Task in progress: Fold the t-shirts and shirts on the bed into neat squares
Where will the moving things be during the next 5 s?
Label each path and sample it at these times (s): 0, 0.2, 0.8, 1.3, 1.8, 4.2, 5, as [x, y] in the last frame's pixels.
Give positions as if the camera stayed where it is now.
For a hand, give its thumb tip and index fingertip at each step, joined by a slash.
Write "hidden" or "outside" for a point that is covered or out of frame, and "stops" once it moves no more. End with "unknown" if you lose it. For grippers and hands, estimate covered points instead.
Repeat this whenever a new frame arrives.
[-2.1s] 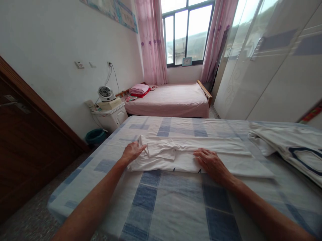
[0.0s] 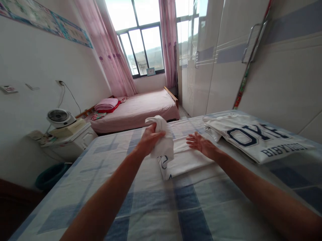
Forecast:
white t-shirt with navy bow print: [174, 153] [187, 155] [192, 152] [189, 152] [193, 151] [173, 157] [173, 157]
left hand: [169, 132]/[166, 129] [187, 133]/[185, 131] [185, 165]/[183, 153] [158, 159]/[168, 151] [165, 152]/[169, 151] unknown
right hand: [196, 133]/[187, 136] [204, 132]/[194, 139] [207, 137]/[204, 129] [188, 153]/[185, 152] [169, 171]/[167, 155] [181, 135]/[183, 131] [171, 131]/[173, 130]

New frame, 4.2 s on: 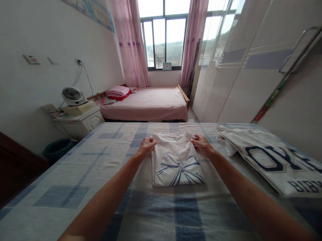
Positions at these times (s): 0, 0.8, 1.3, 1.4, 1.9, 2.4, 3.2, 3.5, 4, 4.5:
white t-shirt with navy bow print: [176, 159] [175, 160] [174, 159] [173, 158] [173, 157] [171, 155] [171, 155] [171, 155] [170, 152] [168, 152]
right hand: [189, 140]/[192, 135] [180, 133]/[181, 132] [180, 133]/[179, 130] [181, 136]/[180, 132] [187, 144]/[185, 139] [174, 140]/[172, 133] [167, 140]/[166, 133] [157, 153]/[154, 147] [183, 162]/[180, 166] [176, 164]/[175, 169]

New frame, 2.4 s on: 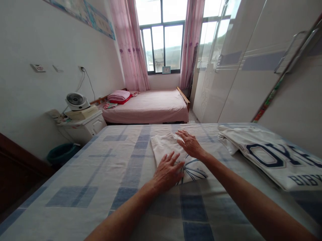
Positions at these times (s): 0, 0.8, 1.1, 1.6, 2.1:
white t-shirt with navy bow print: [176, 157] [176, 157] [176, 157] [173, 152] [171, 152]
left hand: [182, 173]/[184, 163] [188, 180]/[185, 163] [187, 181]/[187, 160] [180, 175]/[183, 174] [178, 170]/[182, 170]
right hand: [177, 140]/[175, 133] [170, 140]/[169, 134] [161, 153]/[158, 148] [187, 160]/[184, 165] [180, 162]/[180, 167]

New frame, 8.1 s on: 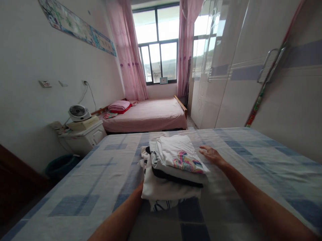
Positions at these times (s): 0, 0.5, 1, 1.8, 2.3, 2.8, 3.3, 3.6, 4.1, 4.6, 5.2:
white t-shirt with large navy letters: hidden [161, 167] [142, 180] [141, 176] [144, 178] [113, 143] [60, 172] [87, 178] stops
black and white shirt: hidden [179, 165] [170, 191] [170, 191] [170, 191] [170, 191] [170, 191] [167, 191] [170, 184] [133, 138] [98, 149]
pale grey shirt with black lettering: hidden [178, 153] [169, 182] [169, 182] [169, 182] [169, 182] [169, 182] [169, 182] [173, 174] [162, 161] [162, 161]
white t-shirt with colorful pink print: hidden [183, 145] [182, 161] [181, 160] [181, 160] [181, 160] [181, 160] [181, 160] [182, 159] [174, 167] [174, 167]
right hand: [202, 150]/[200, 148] [189, 145]/[187, 139] [194, 153]/[191, 152] stops

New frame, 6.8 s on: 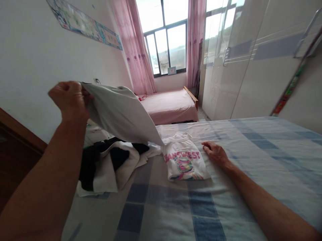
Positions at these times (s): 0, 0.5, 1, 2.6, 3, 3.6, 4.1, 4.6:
pale grey shirt with black lettering: [132, 145] [113, 143] [73, 161] stops
white t-shirt with colorful pink print: [184, 159] [184, 159] [184, 159] [175, 139] [125, 134] [105, 155] [103, 155] [103, 157]

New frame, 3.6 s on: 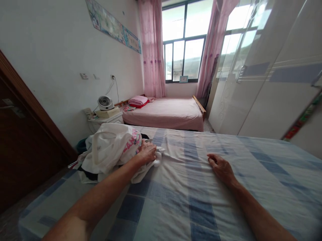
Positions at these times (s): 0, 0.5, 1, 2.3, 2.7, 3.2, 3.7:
left hand: [154, 156]/[155, 150] [149, 138]/[150, 139] [172, 145]/[170, 140] [174, 172]/[176, 162] [174, 172]/[176, 161] [162, 155]/[163, 152] [125, 132]/[116, 132]

